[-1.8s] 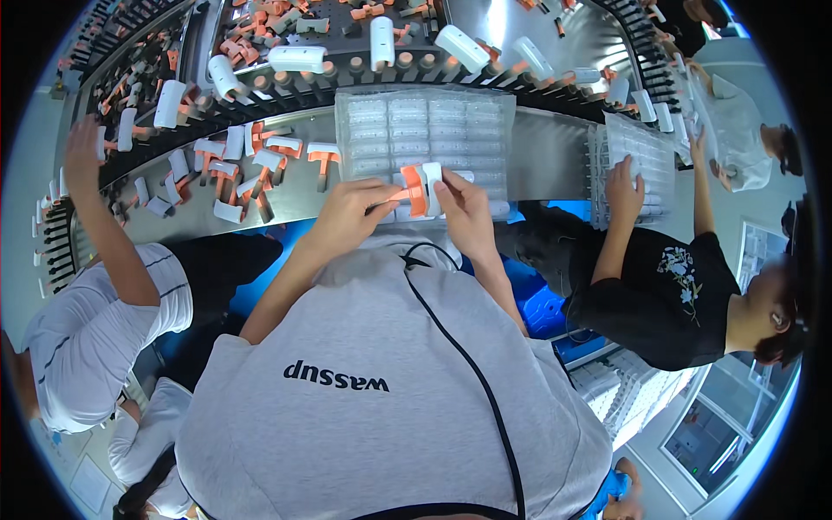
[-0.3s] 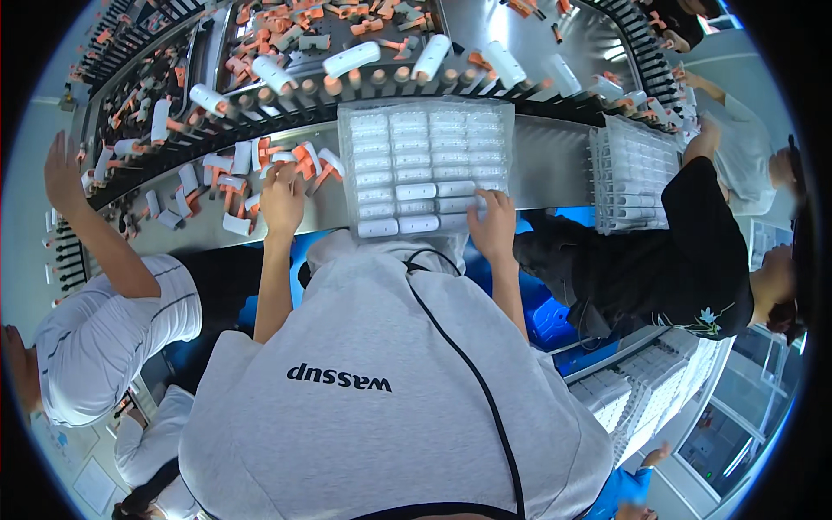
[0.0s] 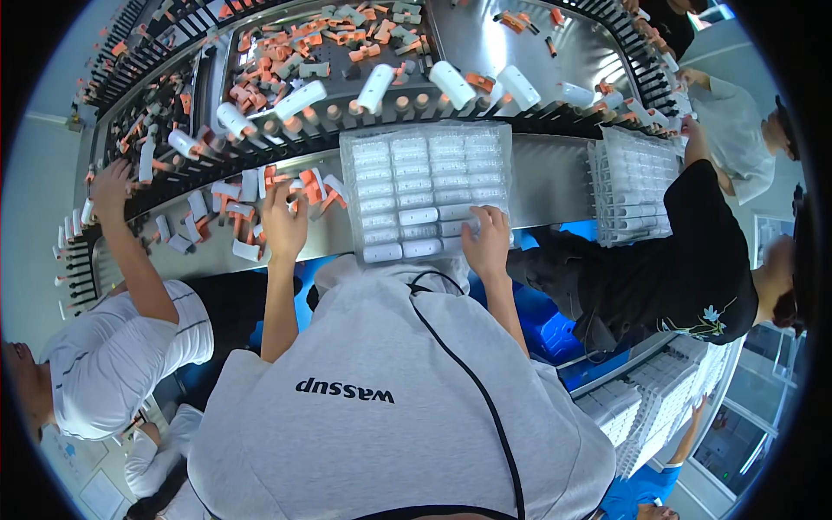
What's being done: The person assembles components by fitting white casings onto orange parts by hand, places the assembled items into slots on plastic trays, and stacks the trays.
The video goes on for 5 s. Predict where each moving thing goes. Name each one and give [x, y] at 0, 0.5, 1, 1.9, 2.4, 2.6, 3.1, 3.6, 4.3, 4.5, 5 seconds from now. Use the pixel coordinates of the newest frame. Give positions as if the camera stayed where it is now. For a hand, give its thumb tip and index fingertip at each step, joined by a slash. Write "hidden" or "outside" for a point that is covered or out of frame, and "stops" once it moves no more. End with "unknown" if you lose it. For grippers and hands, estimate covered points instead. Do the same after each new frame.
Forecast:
orange T-shaped part: hidden hidden hidden hidden hidden hidden hidden [173, 199] [399, 170] [416, 191] [388, 226]
white plastic casing: [476, 226] [476, 226] [476, 226] [476, 226] [476, 226] [476, 226] [476, 226] [415, 308] [451, 193] [449, 193] [398, 215]
left hand: [299, 198]/[291, 183] [174, 152]/[169, 134] [307, 137]/[311, 131] [281, 303]/[296, 287] [347, 133]/[352, 122] [332, 150]/[328, 146] [250, 251]/[250, 253] [154, 214]/[157, 207] [372, 193]/[382, 181] [384, 208]/[395, 191] [376, 239]/[382, 226]
right hand: [468, 226]/[473, 208] [427, 249]/[426, 234] [463, 339]/[468, 325] [440, 455]/[446, 444] [460, 368]/[469, 357] [462, 369]/[472, 360] [428, 418]/[435, 407] [420, 312]/[420, 299] [465, 191]/[453, 181] [457, 186]/[440, 185] [406, 214]/[404, 223]

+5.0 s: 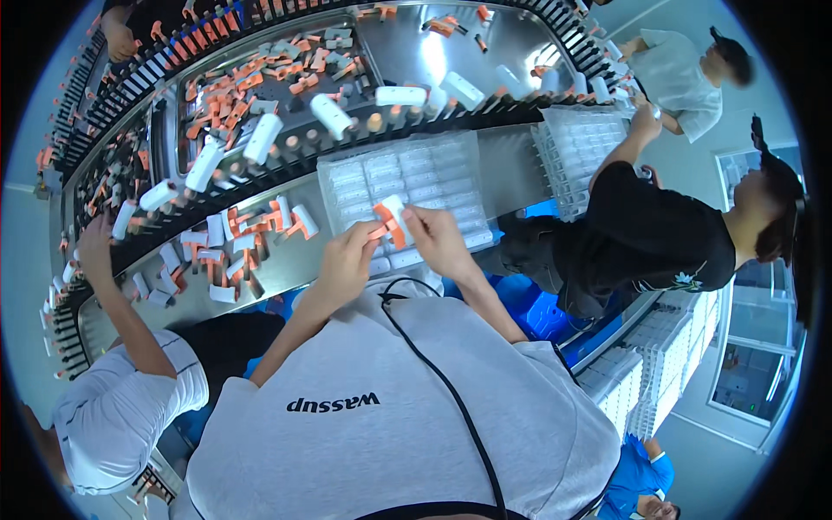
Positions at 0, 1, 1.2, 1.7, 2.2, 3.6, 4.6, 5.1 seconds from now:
orange T-shaped part: [387, 226] [274, 308] [278, 299] [287, 303] [287, 303] [287, 303] [287, 303] hidden
white plastic casing: [397, 216] [277, 302] [285, 296] [294, 300] [294, 300] [294, 300] [294, 300] hidden
orange T-shaped part: hidden hidden hidden hidden hidden [230, 51] [395, 275] [278, 278]
white plastic casing: [377, 292] [377, 292] [377, 292] [377, 292] hidden [397, 287] [401, 260] [283, 270]
left hand: [375, 240]/[381, 227] [270, 318]/[271, 307] [275, 309]/[272, 296] [256, 287]/[249, 270] [210, 111]/[211, 102] [208, 82]/[211, 90] [381, 289]/[384, 276] [279, 291]/[276, 284]
right hand: [405, 214]/[403, 223] [403, 339]/[405, 344] [405, 334]/[409, 334] [419, 331]/[412, 320] [374, 293]/[371, 273] [406, 293]/[403, 277] [410, 269]/[410, 262] [385, 295]/[385, 280]

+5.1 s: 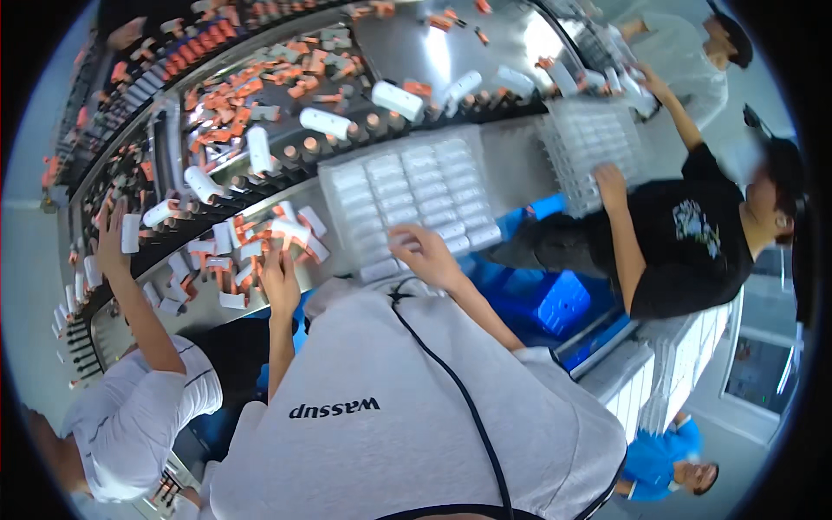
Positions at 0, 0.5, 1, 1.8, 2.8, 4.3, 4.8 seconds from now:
orange T-shaped part: [286, 239] [255, 260] hidden hidden hidden hidden hidden
white plastic casing: [290, 230] [252, 252] hidden hidden hidden hidden hidden
white plastic casing: [478, 222] [478, 222] [478, 222] [478, 222] [478, 222] [332, 126] [331, 122]
left hand: [288, 252]/[285, 244] [287, 265]/[271, 253] [309, 221]/[304, 210] [379, 244]/[379, 234] [406, 266]/[404, 253] [347, 173]/[319, 153] [388, 238]/[382, 226]
right hand: [391, 247]/[391, 230] [668, 313]/[713, 200] [723, 333]/[737, 301] [730, 372]/[756, 346] [486, 243]/[480, 232] [340, 129]/[321, 116] [279, 188]/[257, 148]

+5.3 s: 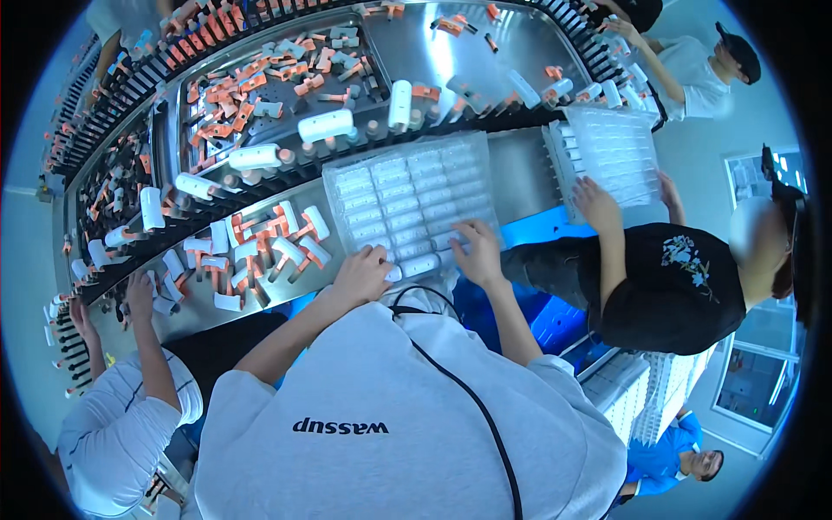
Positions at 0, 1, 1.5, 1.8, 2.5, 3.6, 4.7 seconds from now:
white plastic casing: [387, 273] [327, 124] [241, 146] [212, 164] hidden hidden hidden
white plastic casing: [455, 253] [485, 215] [457, 196] [455, 206] [465, 208] [459, 197] [460, 199]
white plastic casing: [419, 265] [419, 265] [419, 265] [419, 265] [425, 261] [396, 210] [398, 211]
left hand: [389, 287]/[385, 272] [331, 144]/[324, 115] [260, 162]/[236, 140] [219, 182]/[180, 150] [419, 271]/[419, 255] [400, 215]/[392, 201] [401, 217]/[394, 202]
right hand: [455, 243]/[456, 230] [485, 212]/[484, 205] [461, 189]/[453, 186] [455, 200]/[448, 196] [464, 204]/[460, 200] [455, 195]/[454, 192] [456, 197]/[459, 192]

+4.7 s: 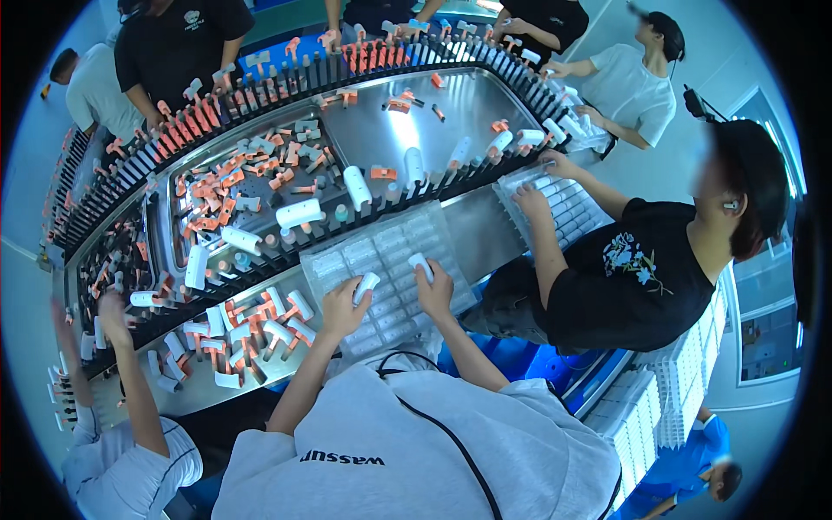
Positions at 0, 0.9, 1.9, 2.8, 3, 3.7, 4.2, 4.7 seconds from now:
white plastic casing: [421, 268] [420, 269] [426, 270] [424, 273] [429, 274] [421, 274] [427, 273] [361, 268]
orange T-shaped part: hidden hidden hidden hidden hidden [178, 229] [160, 182] [321, 271]
left hand: [369, 292]/[362, 279] [369, 295]/[363, 281] [378, 301]/[370, 284] [198, 148]/[200, 141] [170, 217]/[170, 215] [183, 221]/[178, 223] [145, 167]/[117, 125] [301, 263]/[292, 238]
right hand: [419, 266]/[421, 261] [417, 268]/[422, 262] [421, 267]/[425, 261] [419, 272]/[422, 265] [418, 272]/[421, 265] [417, 274]/[423, 268] [420, 271]/[419, 270] [368, 264]/[352, 246]

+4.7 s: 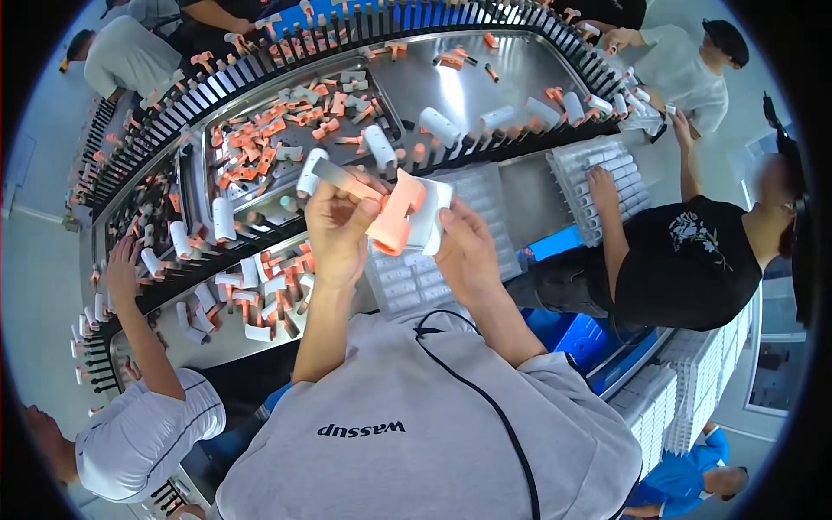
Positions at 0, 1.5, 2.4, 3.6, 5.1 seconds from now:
white plastic casing: [430, 216] [306, 272] hidden hidden hidden
orange T-shaped part: [393, 213] [305, 260] hidden hidden hidden
orange T-shaped part: hidden hidden hidden [329, 215] [422, 279]
left hand: [373, 203]/[361, 176] [320, 261]/[307, 252] [225, 194]/[228, 189] [309, 231]/[316, 231] [415, 287]/[415, 278]
right hand: [440, 212]/[421, 193] [455, 276]/[458, 255] [423, 270]/[421, 249] [431, 266]/[433, 250] [435, 262]/[424, 272]

